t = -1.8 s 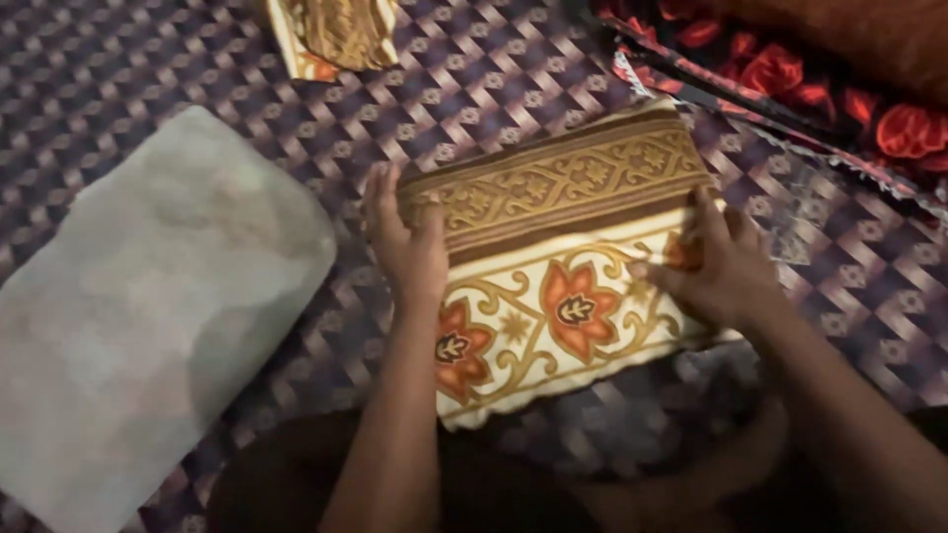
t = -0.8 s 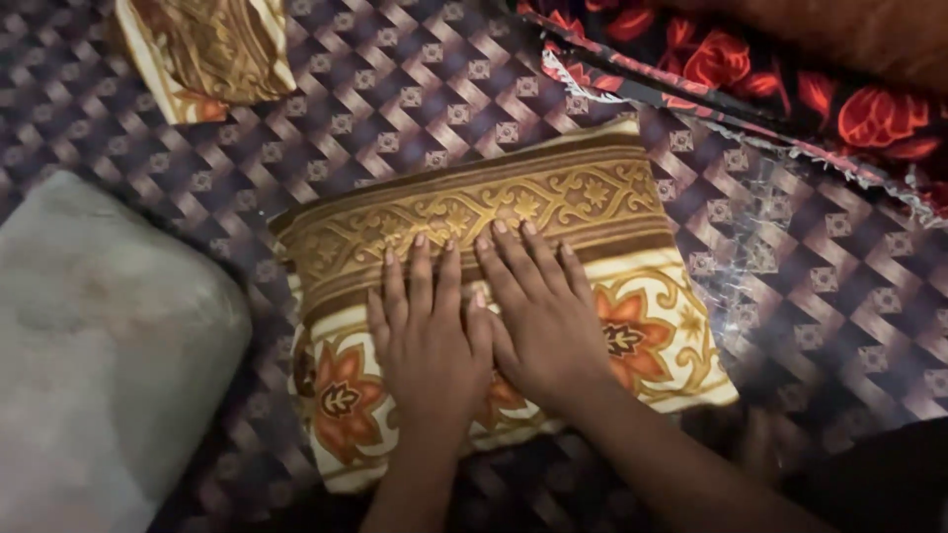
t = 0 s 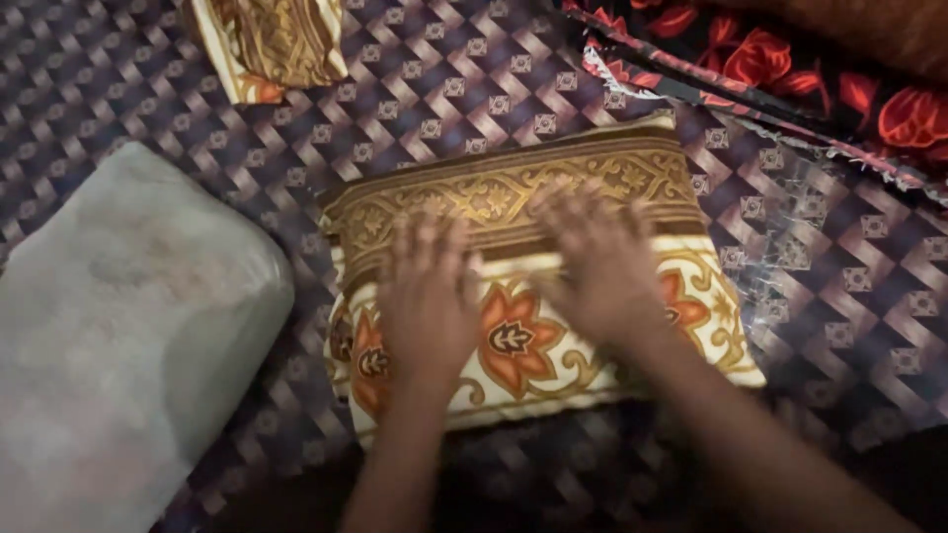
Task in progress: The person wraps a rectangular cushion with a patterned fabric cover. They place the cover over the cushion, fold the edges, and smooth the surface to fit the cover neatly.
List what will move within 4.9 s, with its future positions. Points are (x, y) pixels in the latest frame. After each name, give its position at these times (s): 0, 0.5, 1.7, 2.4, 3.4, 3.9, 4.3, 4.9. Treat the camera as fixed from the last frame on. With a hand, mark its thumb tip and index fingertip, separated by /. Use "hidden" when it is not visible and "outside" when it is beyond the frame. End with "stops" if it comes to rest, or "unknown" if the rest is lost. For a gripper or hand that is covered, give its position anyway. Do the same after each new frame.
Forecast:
left hand: (472, 256)/(450, 216) (519, 372)/(480, 229) (472, 256)/(470, 198) (499, 253)/(489, 199) (419, 277)/(389, 235) (487, 249)/(470, 204) (441, 215)/(403, 173) (382, 238)/(355, 209)
right hand: (519, 266)/(541, 194) (538, 360)/(493, 245) (491, 270)/(487, 208) (507, 272)/(503, 212) (627, 240)/(684, 183) (521, 278)/(524, 201) (544, 205)/(581, 119) (641, 164)/(684, 111)

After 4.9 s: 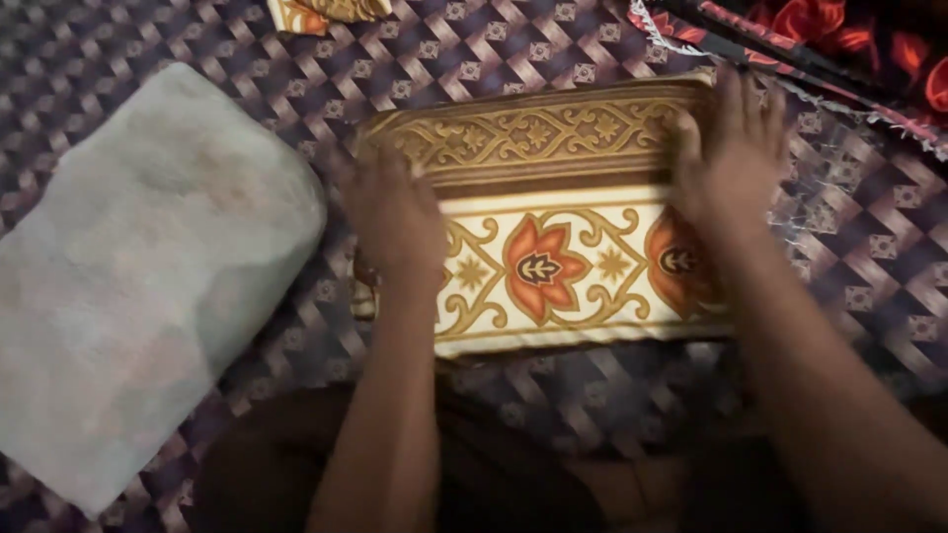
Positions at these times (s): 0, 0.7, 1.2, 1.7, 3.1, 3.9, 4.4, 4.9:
left hand: (417, 178)/(392, 148) (415, 133)/(396, 96) (515, 122)/(498, 89) (420, 167)/(381, 144) (406, 220)/(382, 201) (406, 203)/(394, 207) (367, 205)/(360, 204) (365, 203)/(356, 201)
right hand: (682, 118)/(731, 66) (654, 74)/(699, 49) (545, 137)/(556, 75) (609, 163)/(663, 108) (597, 194)/(645, 130) (621, 141)/(669, 87) (558, 179)/(585, 115) (445, 292)/(458, 203)

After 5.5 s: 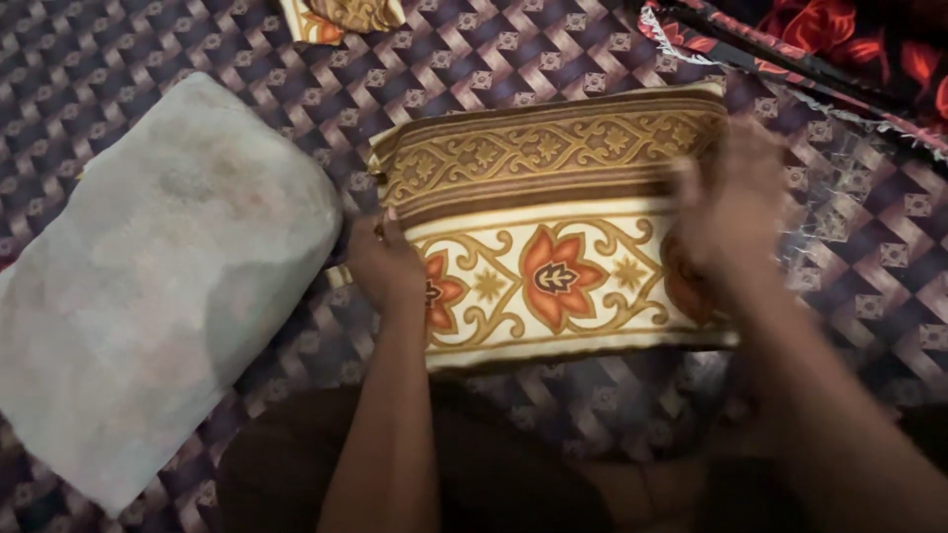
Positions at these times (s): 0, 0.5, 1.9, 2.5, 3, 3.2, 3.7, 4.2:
cushion in brown and cream floral cover: (566, 228) (569, 232) (568, 227) (577, 228) (571, 212) (586, 244) (592, 204) (589, 225)
left hand: (389, 212)/(383, 218) (388, 217)/(385, 217) (424, 334)/(400, 267) (503, 339)/(533, 248) (506, 295)/(523, 228) (547, 333)/(588, 251) (409, 203)/(241, 151) (211, 179)/(236, 208)
right hand: (676, 161)/(739, 118) (644, 172)/(695, 120) (516, 382)/(483, 273) (577, 332)/(540, 270) (652, 296)/(633, 217) (704, 304)/(668, 230) (740, 221)/(720, 98) (728, 193)/(767, 88)

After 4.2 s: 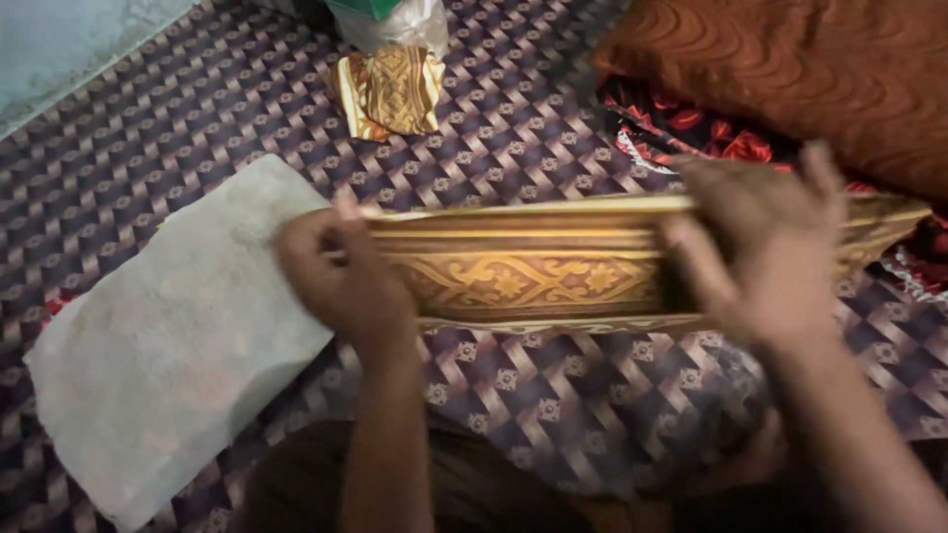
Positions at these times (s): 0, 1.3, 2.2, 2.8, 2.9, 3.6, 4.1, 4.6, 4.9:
cushion in brown and cream floral cover: (585, 264) (555, 275) (571, 270) (564, 275) stops
left hand: (344, 201)/(350, 224) (437, 238)/(418, 228) (429, 289)/(408, 294) (442, 302)/(414, 283) (449, 335)/(442, 307) (386, 344)/(382, 339) (412, 311)/(395, 303) (424, 246)/(409, 250) (421, 235)/(411, 239)
right hand: (672, 223)/(686, 166) (635, 225)/(674, 174) (598, 248)/(635, 196) (573, 328)/(583, 259) (595, 370)/(582, 305) (735, 335)/(726, 326) (731, 284)/(726, 288) (714, 236)/(716, 237) (719, 229)/(722, 236)

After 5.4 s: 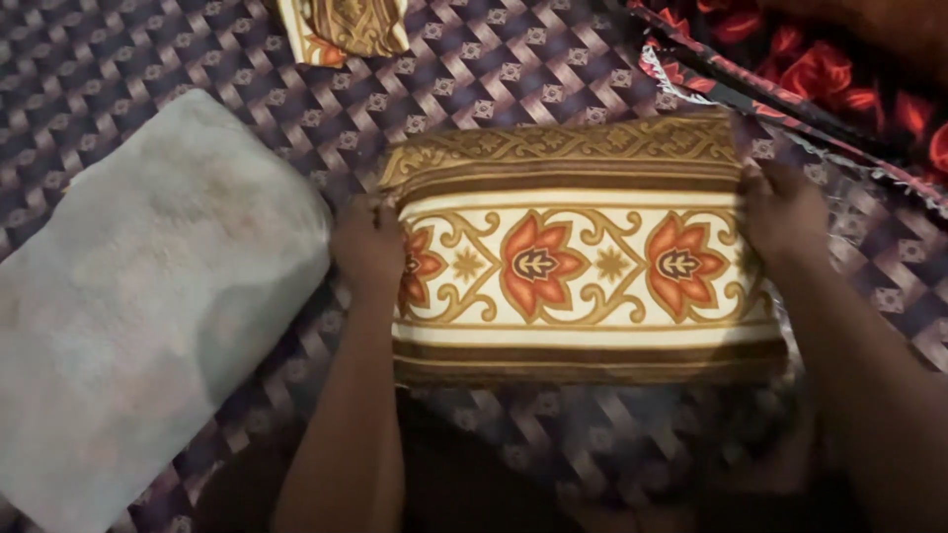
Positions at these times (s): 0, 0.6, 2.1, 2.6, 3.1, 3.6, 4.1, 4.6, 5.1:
cushion in brown and cream floral cover: (572, 252) (572, 254) (562, 238) (558, 239) (552, 237) (565, 253) stops
left hand: (384, 206)/(377, 204) (386, 204)/(381, 198) (359, 232)/(359, 257) (377, 259)/(374, 260) (391, 295)/(378, 300) (509, 247)/(496, 204) (496, 220)/(469, 187) (480, 225)/(433, 184) (478, 225)/(438, 183)
right hand: (746, 172)/(748, 179) (747, 172)/(741, 181) (772, 215)/(750, 229) (733, 214)/(743, 227) (717, 256)/(728, 267) (536, 304)/(534, 241) (683, 179)/(722, 123) (678, 175)/(719, 130) (638, 144)/(651, 120)

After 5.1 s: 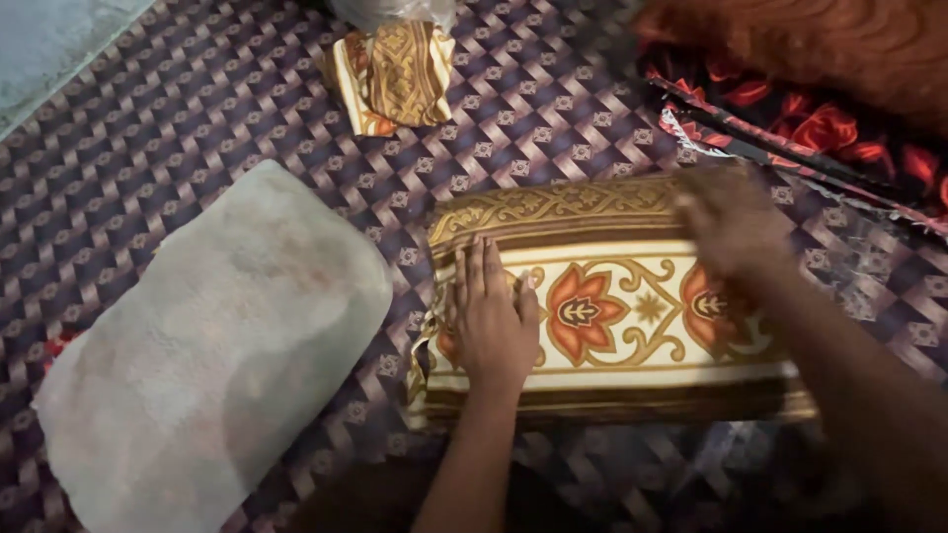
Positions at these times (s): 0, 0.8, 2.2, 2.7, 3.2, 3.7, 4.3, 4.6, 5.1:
left hand: (525, 276)/(485, 237) (538, 282)/(501, 242) (583, 333)/(551, 294) (486, 301)/(460, 268) (576, 300)/(557, 254) (614, 314)/(615, 265) (579, 281)/(574, 231) (479, 269)/(460, 231) (579, 287)/(569, 241)
right hand: (675, 197)/(684, 173) (720, 312)/(728, 253) (674, 291)/(728, 237) (679, 295)/(734, 240) (682, 295)/(736, 239) (618, 333)/(627, 268) (612, 276)/(620, 227) (669, 247)/(691, 198) (600, 301)/(604, 244)

